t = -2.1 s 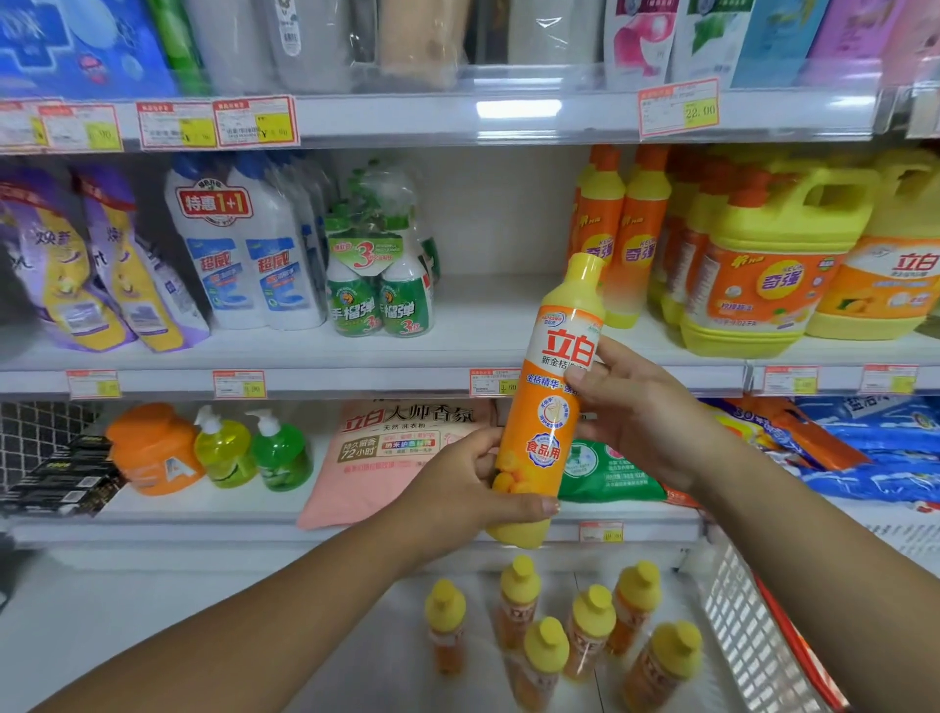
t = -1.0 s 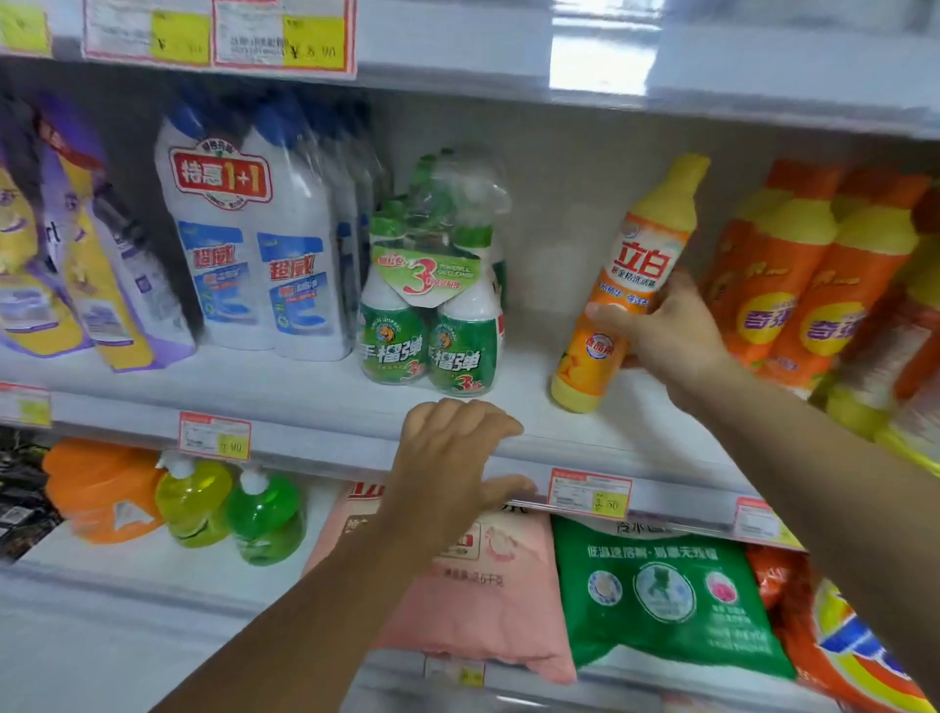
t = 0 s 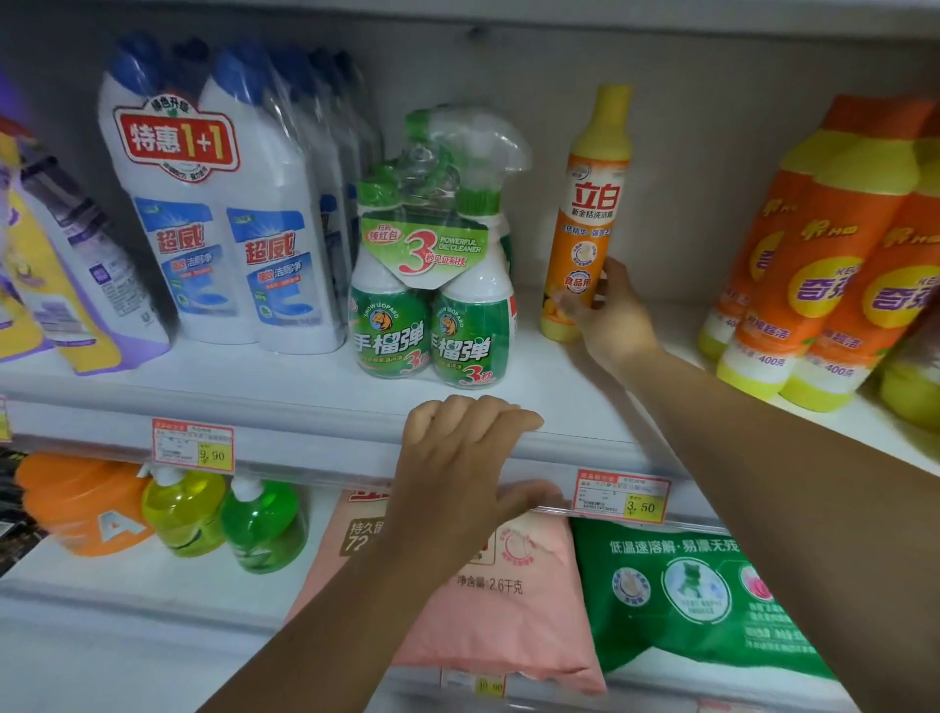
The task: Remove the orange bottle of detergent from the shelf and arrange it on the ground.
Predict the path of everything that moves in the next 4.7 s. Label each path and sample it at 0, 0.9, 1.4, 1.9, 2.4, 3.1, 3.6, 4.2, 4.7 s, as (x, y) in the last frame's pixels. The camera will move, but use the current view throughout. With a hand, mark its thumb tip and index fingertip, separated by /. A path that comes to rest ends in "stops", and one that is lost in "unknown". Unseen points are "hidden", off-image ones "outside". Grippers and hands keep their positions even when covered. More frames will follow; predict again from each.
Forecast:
orange detergent bottle with yellow cap: outside outside outside outside outside (617, 259) (617, 259) (592, 266) (598, 261)
orange detergent bottle with yellow cap: outside outside outside outside hidden (730, 258) (693, 235) (665, 221) (682, 202)
left hand: (568, 480)/(534, 418) outside outside outside (738, 407)/(680, 263) (613, 286)/(588, 210) (612, 297)/(571, 234) (588, 388)/(548, 303) (592, 378)/(562, 292)
right hand: (555, 288)/(590, 256) outside outside outside outside (662, 278)/(706, 238) (633, 300)/(677, 254) (613, 314)/(660, 262) (633, 348)/(660, 294)

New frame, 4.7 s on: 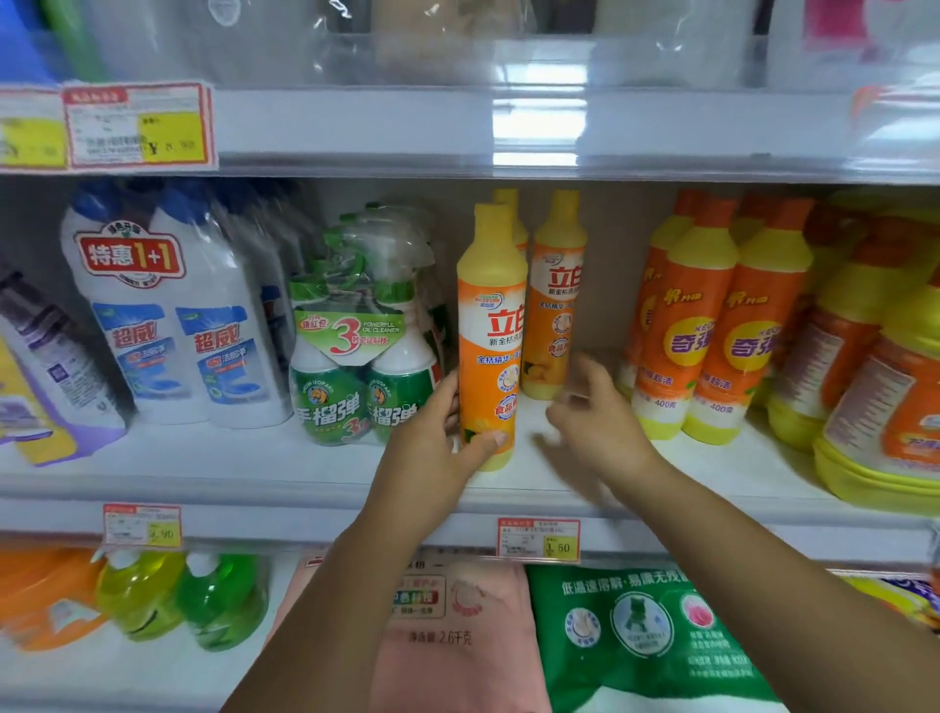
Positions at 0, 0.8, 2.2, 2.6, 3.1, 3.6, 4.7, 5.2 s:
orange detergent bottle with yellow cap: (491, 337) (508, 312) (504, 301) stops
orange detergent bottle with yellow cap: hidden hidden outside outside outside (437, 404) (437, 398) (439, 411)
orange detergent bottle with yellow cap: outside outside outside outside outside (661, 360) (563, 313) (556, 307)
left hand: (504, 434)/(474, 360) (447, 508)/(435, 461) outside outside outside (483, 396)/(445, 367) (467, 373)/(429, 317) (469, 391)/(435, 332)
right hand: (546, 402)/(568, 351) (479, 387)/(527, 335) outside outside outside (615, 383)/(664, 336) (541, 378)/(581, 344) (542, 373)/(587, 352)

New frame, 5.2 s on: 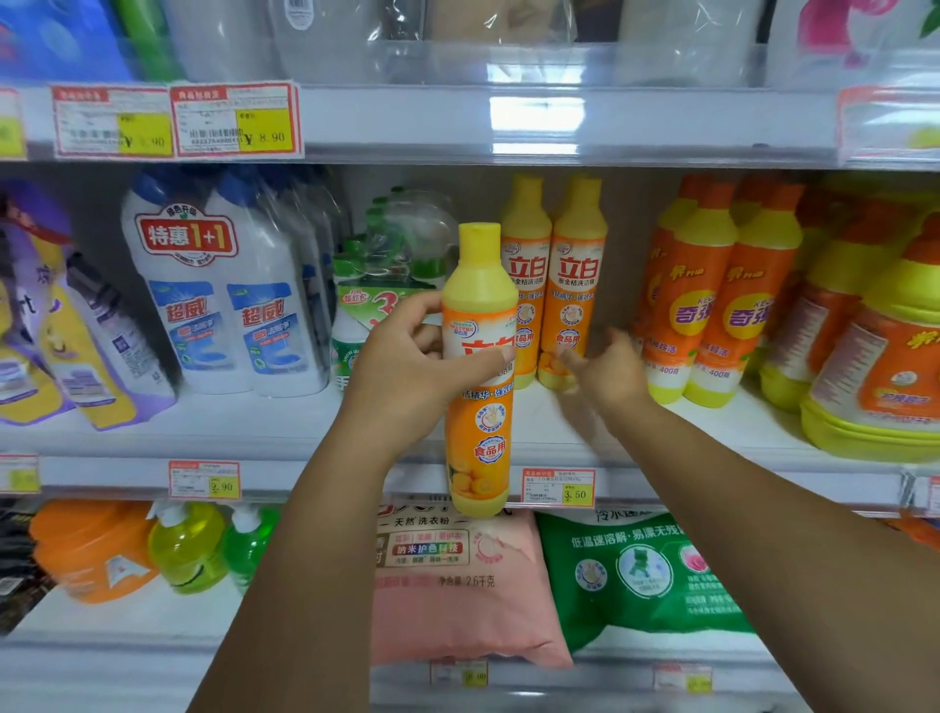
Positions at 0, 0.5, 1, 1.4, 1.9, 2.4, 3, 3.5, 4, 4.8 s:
orange detergent bottle with yellow cap: (479, 369) (520, 368) (529, 317) (528, 306) (519, 293) stops
orange detergent bottle with yellow cap: outside outside outside outside outside outside outside outside (522, 445) (473, 402)
orange detergent bottle with yellow cap: outside outside outside outside outside outside outside outside (743, 343) (583, 308)
left hand: (508, 350)/(474, 301) (551, 361)/(514, 296) (491, 417)/(472, 384) (507, 463)/(487, 429) (502, 474)/(489, 436) outside outside outside/(647, 663) (558, 423)/(525, 340) (498, 376)/(470, 313)
right hand: (558, 344)/(598, 326) (500, 448)/(518, 368) (514, 384)/(534, 324) (509, 369)/(542, 326) (545, 388)/(576, 346) outside outside outside (688, 344)/(732, 292) (572, 333)/(603, 290)

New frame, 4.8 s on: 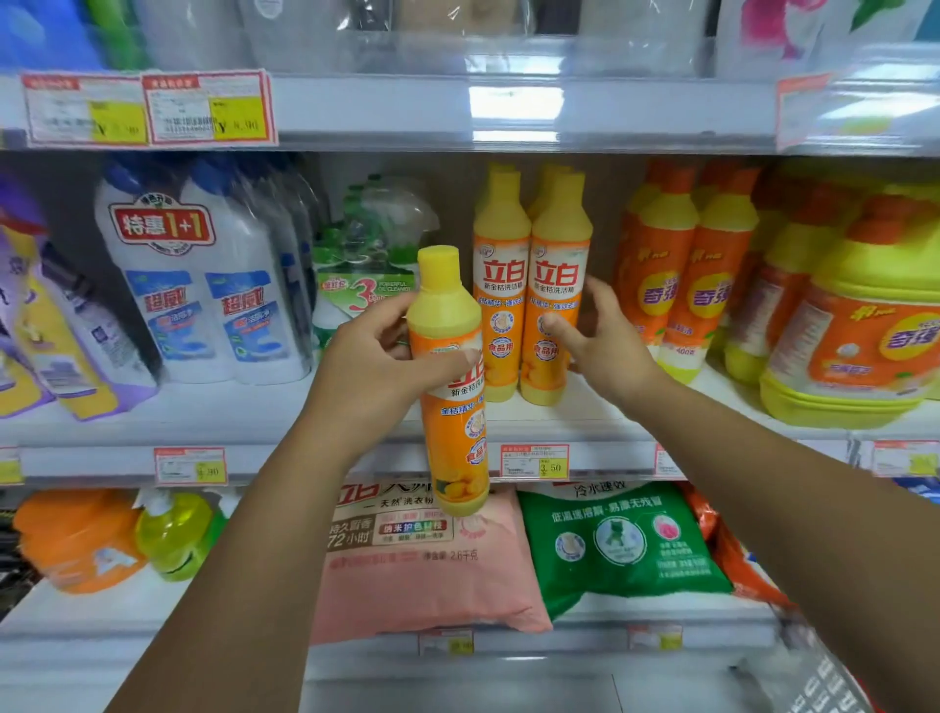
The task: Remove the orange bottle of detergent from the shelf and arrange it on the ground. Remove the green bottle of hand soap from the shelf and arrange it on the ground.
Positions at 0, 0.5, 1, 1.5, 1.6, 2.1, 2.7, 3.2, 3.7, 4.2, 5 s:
orange detergent bottle with yellow cap: (449, 379) (453, 378) (504, 375) (544, 291) (547, 288) (541, 301) (541, 290) stops
orange detergent bottle with yellow cap: (554, 290) (553, 285) (555, 194) stops
green and white spray cleaner twin pack: (367, 287) (367, 287) (367, 287) (367, 287) (367, 287) (367, 287) (367, 287) (377, 306) (374, 385) (383, 597) (275, 638)
left hand: (472, 353)/(445, 295) (475, 348)/(450, 293) (529, 354)/(506, 289) (464, 391)/(444, 347) (460, 422)/(440, 381) (455, 442)/(444, 408) (339, 385)/(296, 341) (369, 376)/(329, 335) (328, 523)/(331, 439) outside/(301, 577) outside/(233, 578)
right hand: (545, 314)/(574, 273) (548, 322)/(570, 285) (487, 458)/(515, 361) (513, 360)/(552, 296) (516, 351)/(556, 293) (505, 358)/(553, 304) (398, 361)/(428, 300) (386, 367)/(409, 313) (399, 486)/(422, 377) (524, 426)/(503, 394) (439, 586)/(417, 489)

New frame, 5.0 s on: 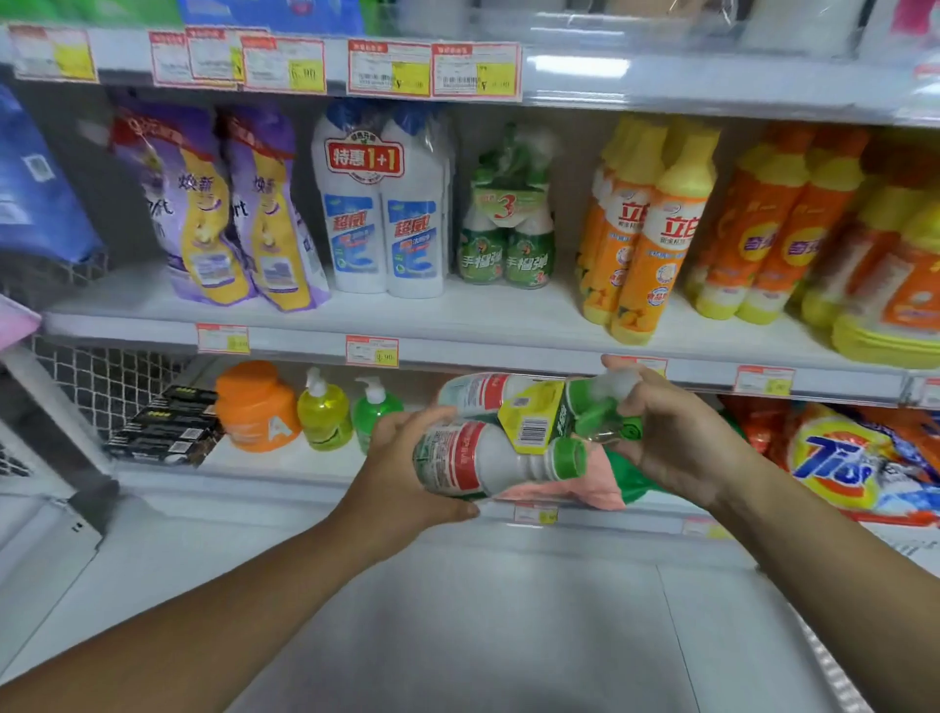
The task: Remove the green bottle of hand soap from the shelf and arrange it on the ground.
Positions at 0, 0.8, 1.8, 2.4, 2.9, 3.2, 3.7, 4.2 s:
green and white spray cleaner twin pack: (521, 431) (565, 484) (556, 579) (570, 584) stops
green and white spray cleaner twin pack: (507, 210) (507, 210) (507, 210) (507, 210) (507, 210) (506, 211) (498, 225) (511, 271)
left hand: (473, 515)/(458, 411) (508, 538)/(495, 458) (525, 606)/(523, 559) (528, 410)/(537, 372) (475, 343)/(465, 317) (473, 340)/(466, 317) (474, 342)/(465, 319) (481, 380)/(454, 310)
right hand: (622, 413)/(588, 363) (624, 423)/(641, 402) (577, 577)/(589, 558) (585, 404)/(578, 381) (514, 266)/(538, 231) (499, 262)/(542, 236) (493, 272)/(530, 230) (513, 344)/(539, 263)

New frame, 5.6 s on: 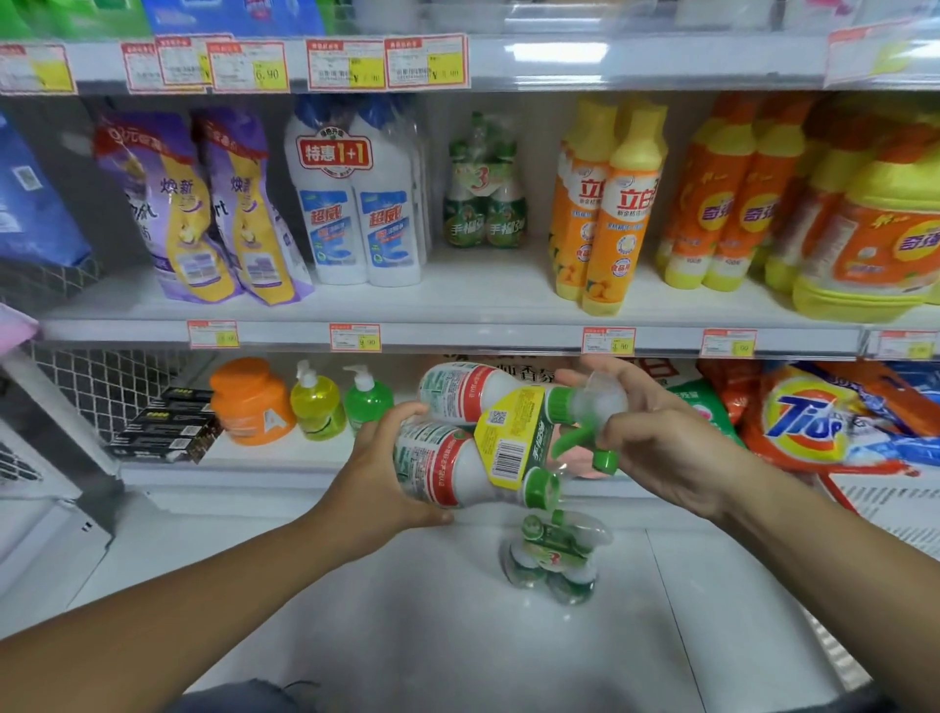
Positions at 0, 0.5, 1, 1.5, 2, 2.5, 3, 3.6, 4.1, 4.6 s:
green and white spray cleaner twin pack: (514, 437) (503, 438) (478, 547) (481, 570) stops
green and white spray cleaner twin pack: (485, 184) (485, 184) (485, 184) (485, 184) (485, 184) (485, 184) (486, 187) (483, 222) (524, 307) (489, 402)
left hand: (453, 521)/(430, 406) (441, 515)/(444, 433) (455, 597)/(452, 527) (465, 591)/(462, 556) (438, 432)/(445, 397) (460, 302)/(455, 284) (458, 308)/(449, 305) (459, 294)/(413, 245) (482, 410)/(459, 352) (462, 472)/(436, 394)
right hand: (602, 446)/(565, 364) (590, 397)/(574, 375) (489, 507)/(494, 500) (486, 567)/(494, 553) (501, 410)/(495, 410) (490, 234)/(517, 214) (478, 218)/(522, 200) (482, 275)/(501, 225) (524, 324)/(561, 255) (574, 319)/(550, 352)

